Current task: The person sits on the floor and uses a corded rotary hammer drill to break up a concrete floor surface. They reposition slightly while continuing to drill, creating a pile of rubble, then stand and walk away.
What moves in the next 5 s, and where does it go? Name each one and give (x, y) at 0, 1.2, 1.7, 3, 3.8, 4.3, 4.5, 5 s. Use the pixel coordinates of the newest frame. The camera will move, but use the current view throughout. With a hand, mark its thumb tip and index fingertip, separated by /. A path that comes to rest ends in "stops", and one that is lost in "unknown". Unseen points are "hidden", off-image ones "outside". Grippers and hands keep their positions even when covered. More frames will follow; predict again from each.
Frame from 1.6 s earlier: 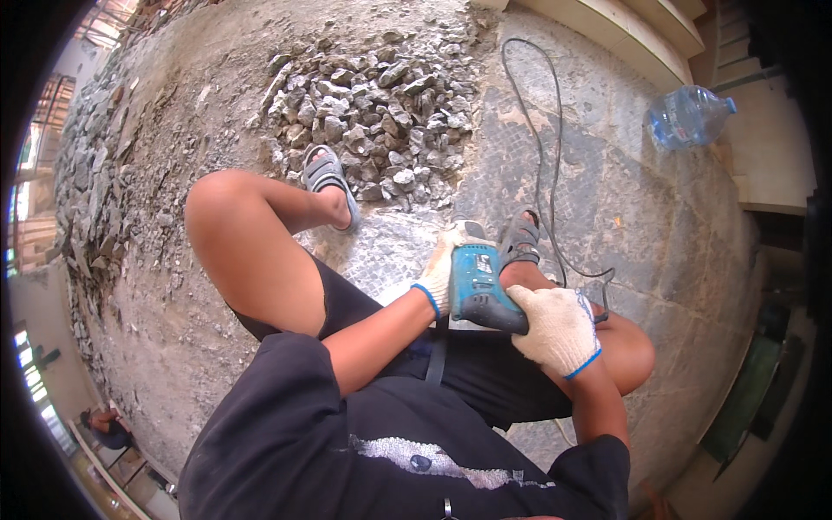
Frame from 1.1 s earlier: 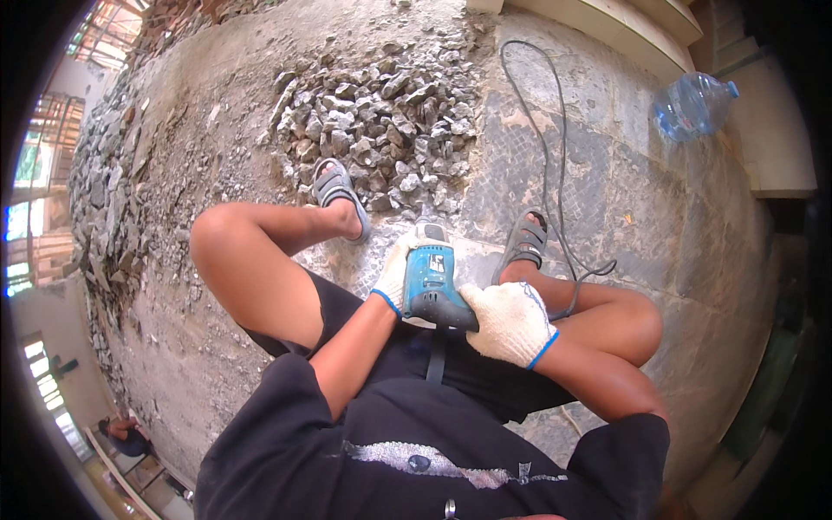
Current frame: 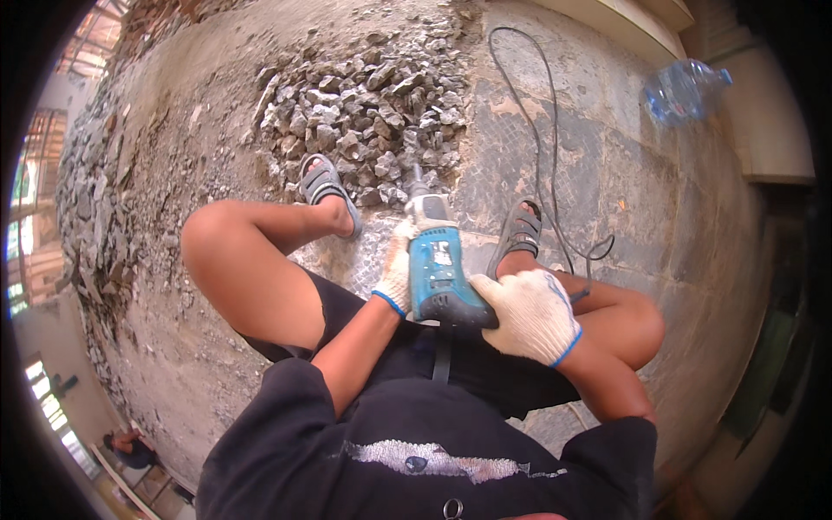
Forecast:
teal corded rotary hammer drill: (437, 264) (433, 263) (468, 283) (478, 278) (490, 260) (483, 275) (488, 260) (498, 245)
left hand: (415, 217)/(442, 223) (419, 215)/(436, 221) (442, 240)/(464, 244) (458, 238)/(478, 246) (466, 216)/(487, 225) (454, 235)/(482, 243) (456, 225)/(482, 229) (456, 223)/(494, 219)
right hand: (490, 324)/(478, 284) (480, 311)/(470, 283) (519, 329)/(508, 300) (513, 319)/(514, 301) (525, 309)/(523, 284) (521, 314)/(523, 294) (529, 292)/(527, 269) (539, 273)/(538, 240)

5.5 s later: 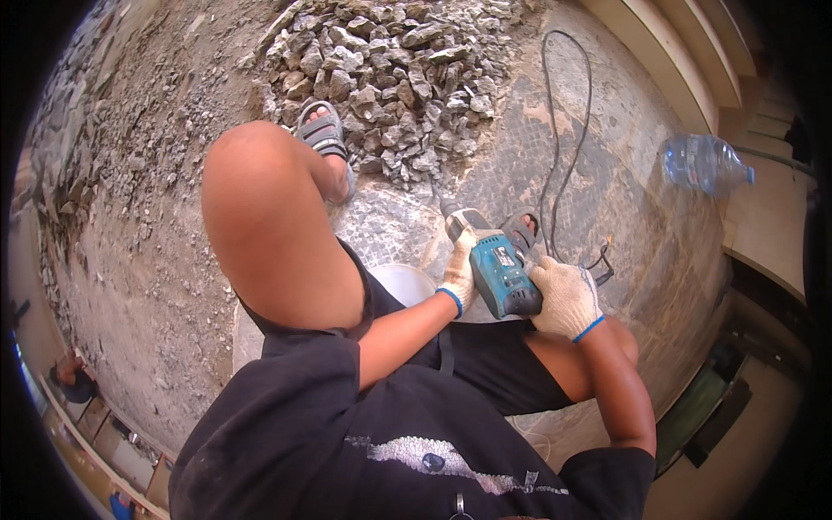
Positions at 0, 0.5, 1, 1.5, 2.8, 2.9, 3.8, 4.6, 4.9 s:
teal corded rotary hammer drill: (497, 266) (491, 269) (516, 270) (488, 271) (477, 250) (479, 253) (495, 296) (497, 279) (492, 271)
left hand: (460, 227)/(491, 231) (469, 224)/(489, 230) (493, 216)/(507, 221) (455, 218)/(488, 230) (438, 211)/(477, 214) (443, 211)/(476, 215) (469, 242)/(492, 255) (472, 228)/(497, 242) (468, 221)/(491, 234)
right hand: (536, 309)/(536, 285) (525, 310)/(526, 291) (531, 322)/(548, 293) (532, 311)/(532, 287) (527, 289)/(524, 270) (525, 293)/(523, 274) (527, 340)/(535, 323) (530, 319)/(538, 304) (528, 313)/(532, 298)

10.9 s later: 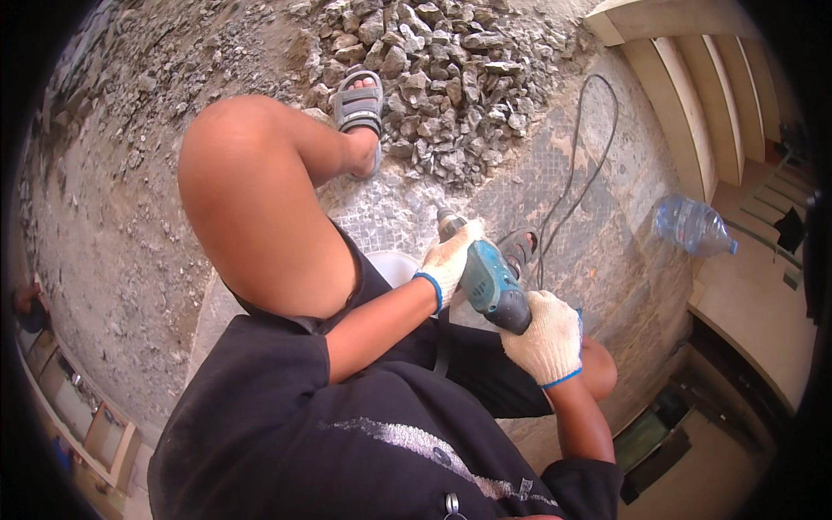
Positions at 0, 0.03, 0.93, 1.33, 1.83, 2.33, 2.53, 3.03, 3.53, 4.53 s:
teal corded rotary hammer drill: (485, 276) (485, 275) (471, 282) (466, 276) (472, 275) (493, 289) (502, 281) (494, 302) (501, 283) (495, 282)
left hand: (474, 221)/(479, 237) (475, 221)/(479, 237) (460, 230)/(467, 241) (459, 228)/(462, 236) (465, 225)/(470, 236) (489, 238)/(500, 252) (504, 229)/(509, 241) (486, 245)/(503, 268) (484, 226)/(511, 251) (495, 234)/(494, 252)
right hand: (507, 320)/(518, 308) (507, 321)/(519, 309) (486, 332)/(501, 320) (478, 323)/(492, 313) (491, 323)/(502, 313) (514, 336)/(522, 321) (511, 336)/(523, 320) (514, 348)/(526, 330) (523, 326)/(537, 312) (514, 328)/(520, 314)

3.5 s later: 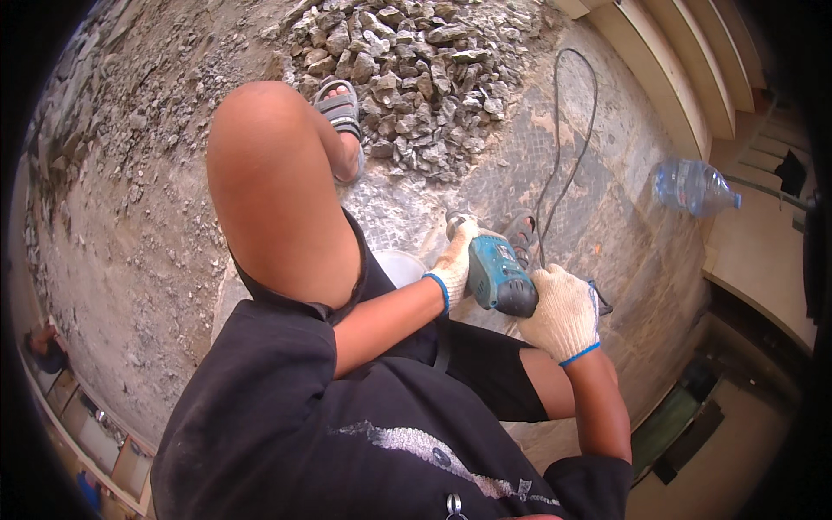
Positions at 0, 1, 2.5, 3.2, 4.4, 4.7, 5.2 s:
teal corded rotary hammer drill: (494, 268) (491, 269) (505, 288) (506, 264) (507, 274) (509, 283) (505, 287)
left hand: (470, 213)/(503, 236) (484, 221)/(488, 241) (494, 238)/(498, 263) (485, 216)/(505, 232) (483, 227)/(494, 245) (490, 232)/(501, 252) (490, 236)/(505, 258)
right hand: (522, 308)/(534, 292) (515, 313)/(520, 298) (529, 332)/(536, 316) (537, 300)/(549, 287) (524, 312)/(542, 300) (533, 328)/(543, 311) (530, 332)/(536, 313)

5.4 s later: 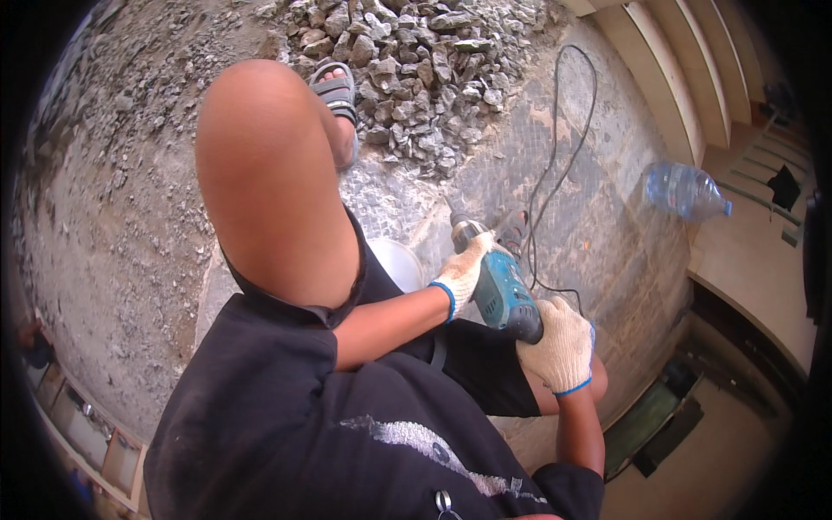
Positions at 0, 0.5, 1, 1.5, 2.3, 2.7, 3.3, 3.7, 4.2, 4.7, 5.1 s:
teal corded rotary hammer drill: (499, 283) (477, 282) (458, 285) (455, 279) (474, 283) (482, 286) (484, 268) (490, 287) (497, 277) (512, 257) (504, 258)
left hand: (482, 232)/(495, 253) (468, 228)/(487, 247) (450, 231)/(469, 249) (451, 227)/(464, 239) (462, 228)/(474, 251) (463, 235)/(478, 255) (465, 217)/(477, 232) (468, 235)/(479, 256) (476, 225)/(489, 249) (488, 207)/(489, 235) (480, 209)/(485, 235)
right hand: (525, 331)/(532, 313) (498, 331)/(509, 314) (477, 341)/(489, 327) (472, 331)/(485, 317) (496, 334)/(505, 318) (504, 334)/(513, 319) (509, 312)/(515, 298) (516, 330)/(522, 314) (529, 322)/(533, 300) (549, 290)/(557, 274) (534, 291)/(549, 276)

